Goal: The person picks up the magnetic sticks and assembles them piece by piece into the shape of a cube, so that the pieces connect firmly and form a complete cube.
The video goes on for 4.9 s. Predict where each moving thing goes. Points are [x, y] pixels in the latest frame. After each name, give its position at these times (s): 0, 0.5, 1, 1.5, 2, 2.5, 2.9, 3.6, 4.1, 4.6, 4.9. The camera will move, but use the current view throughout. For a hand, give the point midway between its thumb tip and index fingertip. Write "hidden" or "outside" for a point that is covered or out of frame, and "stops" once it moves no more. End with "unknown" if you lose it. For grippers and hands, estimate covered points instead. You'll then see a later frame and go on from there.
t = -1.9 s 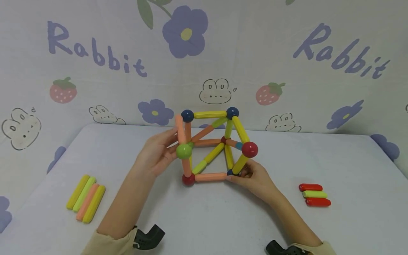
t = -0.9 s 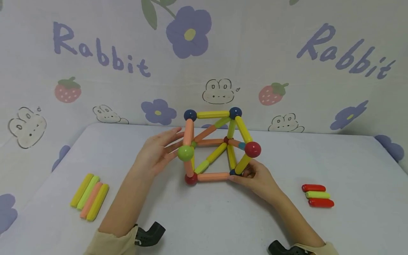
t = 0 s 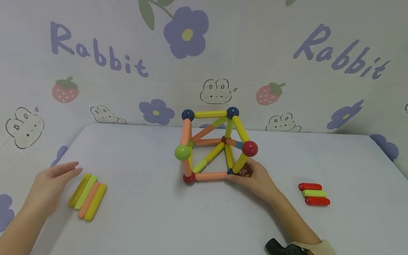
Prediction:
long yellow magnetic stick: [79, 191] [79, 191] [82, 188] [99, 175] [157, 194] [201, 204] [220, 193] [213, 188] [216, 196] [218, 217] [208, 233]
short red magnetic stick: [310, 186] [310, 186] [310, 186] [310, 186] [310, 186] [300, 184] [298, 179] [278, 178] [246, 191] [237, 191] [228, 203]
left hand: [93, 161] [90, 182] [95, 180] [113, 167] [161, 184] [204, 189] [224, 181] [216, 181] [219, 188] [224, 206] [215, 219]
right hand: [233, 168] [233, 168] [233, 167] [263, 164] [294, 173] [292, 175] [289, 173] [268, 175] [238, 187] [236, 179] [241, 173]

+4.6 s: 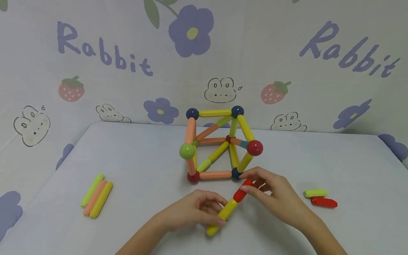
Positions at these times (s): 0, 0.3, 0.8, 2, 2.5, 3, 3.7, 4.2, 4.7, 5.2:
long yellow magnetic stick: [222, 217] [213, 232] [180, 224] [175, 159] [184, 155] hidden hidden hidden hidden hidden
short red magnetic stick: [243, 191] [233, 203] [203, 203] [172, 133] [179, 129] [184, 125] [185, 124] [185, 123] hidden hidden
left hand: [228, 205] [219, 218] [189, 213] [182, 154] [191, 148] [192, 132] [194, 123] [197, 122] [198, 121] [171, 147]
right hand: [240, 178] [245, 173] [258, 159] [248, 146] stops

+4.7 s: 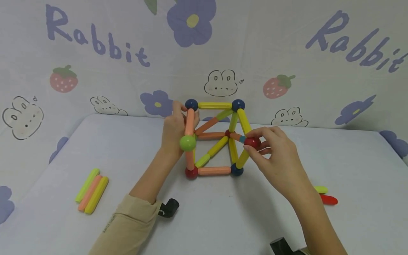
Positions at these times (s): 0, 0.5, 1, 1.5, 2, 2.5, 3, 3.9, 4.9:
long lime magnetic stick: [87, 185] [87, 185] [87, 185] [90, 181] [137, 138] [193, 132] [197, 133] [215, 143] [218, 143]
left hand: [197, 116] [169, 142] [110, 166] [110, 164] [152, 132] [202, 128] [209, 130] [214, 143] [206, 137]

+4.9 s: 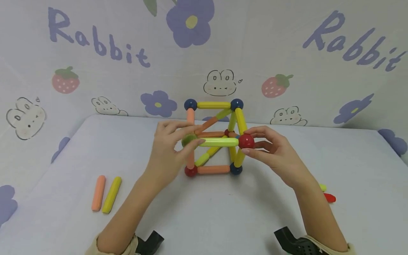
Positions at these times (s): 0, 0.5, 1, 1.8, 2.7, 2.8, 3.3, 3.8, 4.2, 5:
long pink magnetic stick: [99, 193] [99, 193] [99, 193] [111, 192] [154, 185] [166, 186] [199, 187] [205, 182] [209, 170] [211, 124]
short lime magnetic stick: [323, 188] [323, 188] [319, 188] [314, 189] [283, 173] [278, 174] [254, 177] [239, 177] [242, 158] [244, 109]
left hand: [206, 136] [136, 146] [117, 173] [129, 175] [176, 172] [184, 173] [212, 176] [217, 173] [218, 163] [221, 126]
right hand: [244, 140] [243, 140] [253, 145] [301, 177] [272, 169] [267, 169] [245, 173] [232, 174] [238, 155] [251, 108]

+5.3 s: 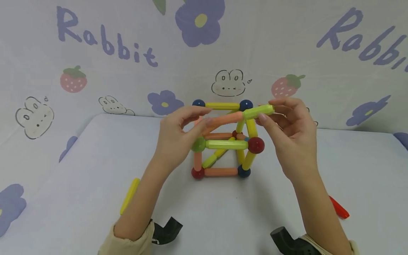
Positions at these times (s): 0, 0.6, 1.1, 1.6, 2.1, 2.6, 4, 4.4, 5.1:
long pink magnetic stick: [224, 120] [216, 110] [216, 113] [216, 117] stops
short lime magnetic stick: [259, 112] [241, 116] [241, 123] [240, 130] stops
long yellow magnetic stick: [130, 196] [130, 196] [130, 196] [130, 196] [130, 196] [130, 196] [130, 196] [129, 199] [154, 195]
short red magnetic stick: [339, 208] [339, 208] [339, 208] [339, 208] [339, 208] [339, 208] [339, 208] [332, 203] [310, 194]
left hand: [214, 118] [199, 114] [200, 115] [200, 115] [200, 116] [201, 113] [165, 140] [152, 171] [170, 183]
right hand: [262, 111] [247, 119] [244, 126] [241, 132] [241, 133] [246, 131] [301, 159] [312, 186] [295, 183]

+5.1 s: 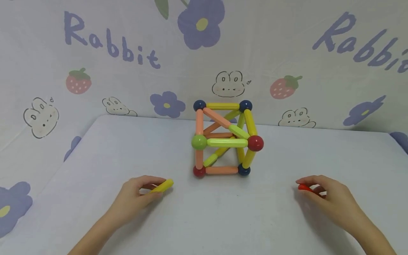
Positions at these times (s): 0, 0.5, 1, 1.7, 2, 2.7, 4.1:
long yellow magnetic stick: [158, 189] [197, 184] [217, 183] [217, 183] [216, 183] [217, 178] hidden
short red magnetic stick: [308, 190] [265, 180] [248, 182] [249, 173] [243, 172] [246, 169] [239, 161]
left hand: [172, 181] [207, 177] [226, 177] [226, 177] [223, 176] [219, 172] [197, 151]
right hand: [294, 182] [255, 174] [237, 176] [247, 165] [250, 163] [245, 164] [235, 160]

